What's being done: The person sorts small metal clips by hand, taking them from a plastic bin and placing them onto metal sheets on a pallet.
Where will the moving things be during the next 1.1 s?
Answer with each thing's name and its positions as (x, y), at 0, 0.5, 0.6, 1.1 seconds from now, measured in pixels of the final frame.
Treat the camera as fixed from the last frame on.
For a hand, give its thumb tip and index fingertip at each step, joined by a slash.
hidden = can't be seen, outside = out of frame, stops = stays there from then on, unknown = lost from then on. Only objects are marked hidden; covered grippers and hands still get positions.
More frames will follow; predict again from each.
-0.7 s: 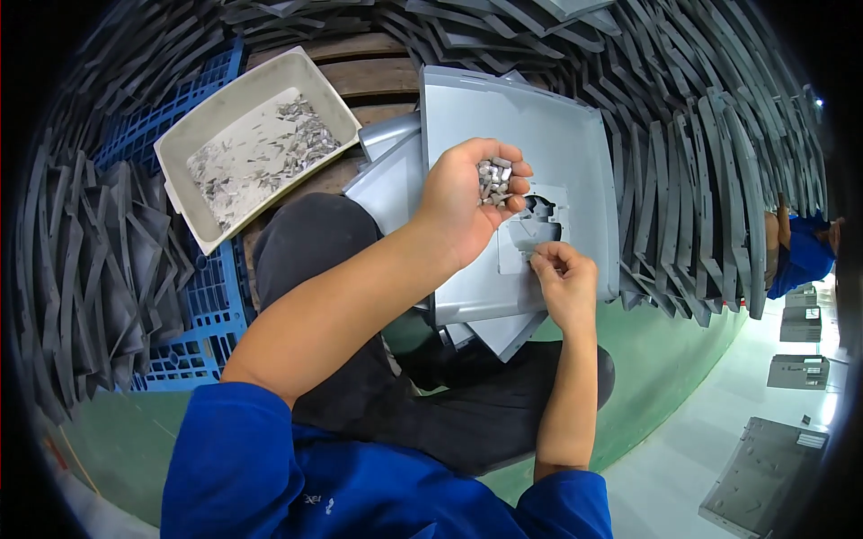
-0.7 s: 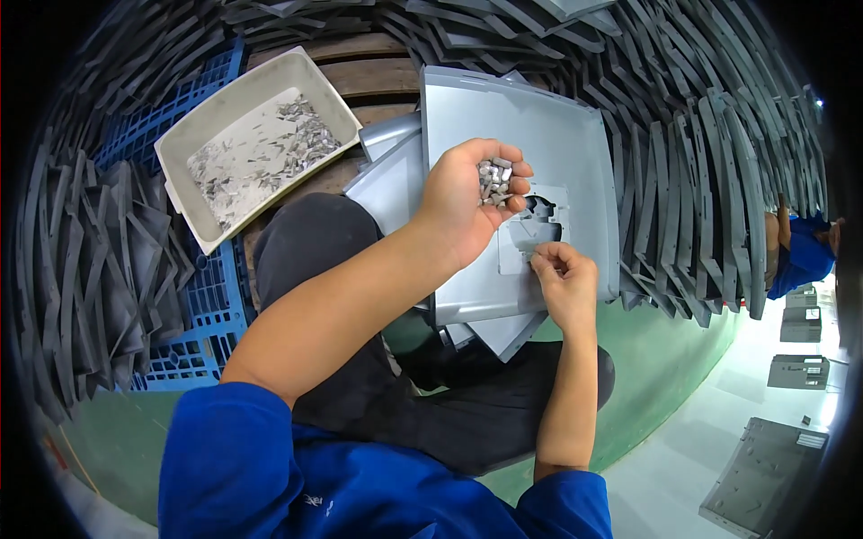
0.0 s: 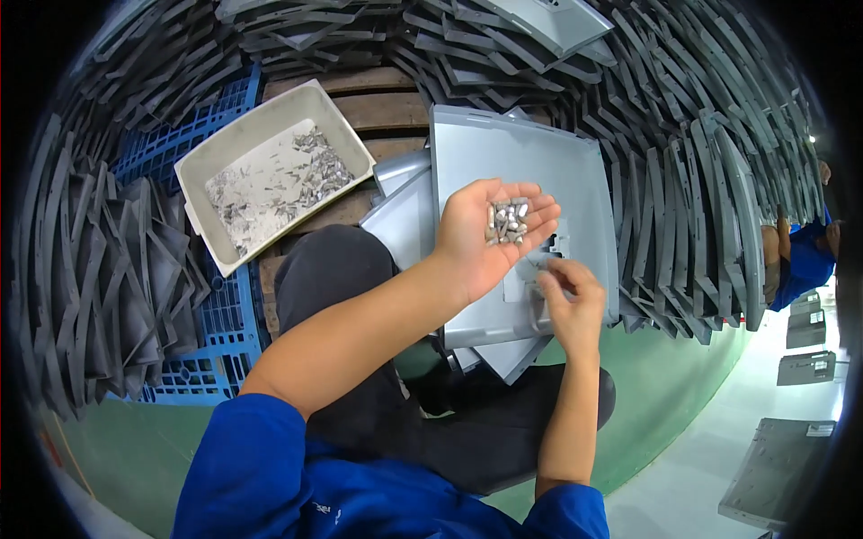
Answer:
handful of small metal clips: (507, 221) (477, 178) (430, 144) (302, 132)
left hand: (497, 182)/(534, 189) (469, 141)/(491, 148) (422, 110)/(436, 117) (314, 135)/(310, 121)
right hand: (546, 279)/(551, 270) (566, 264)/(567, 262) (568, 264)/(569, 263) (624, 298)/(621, 302)

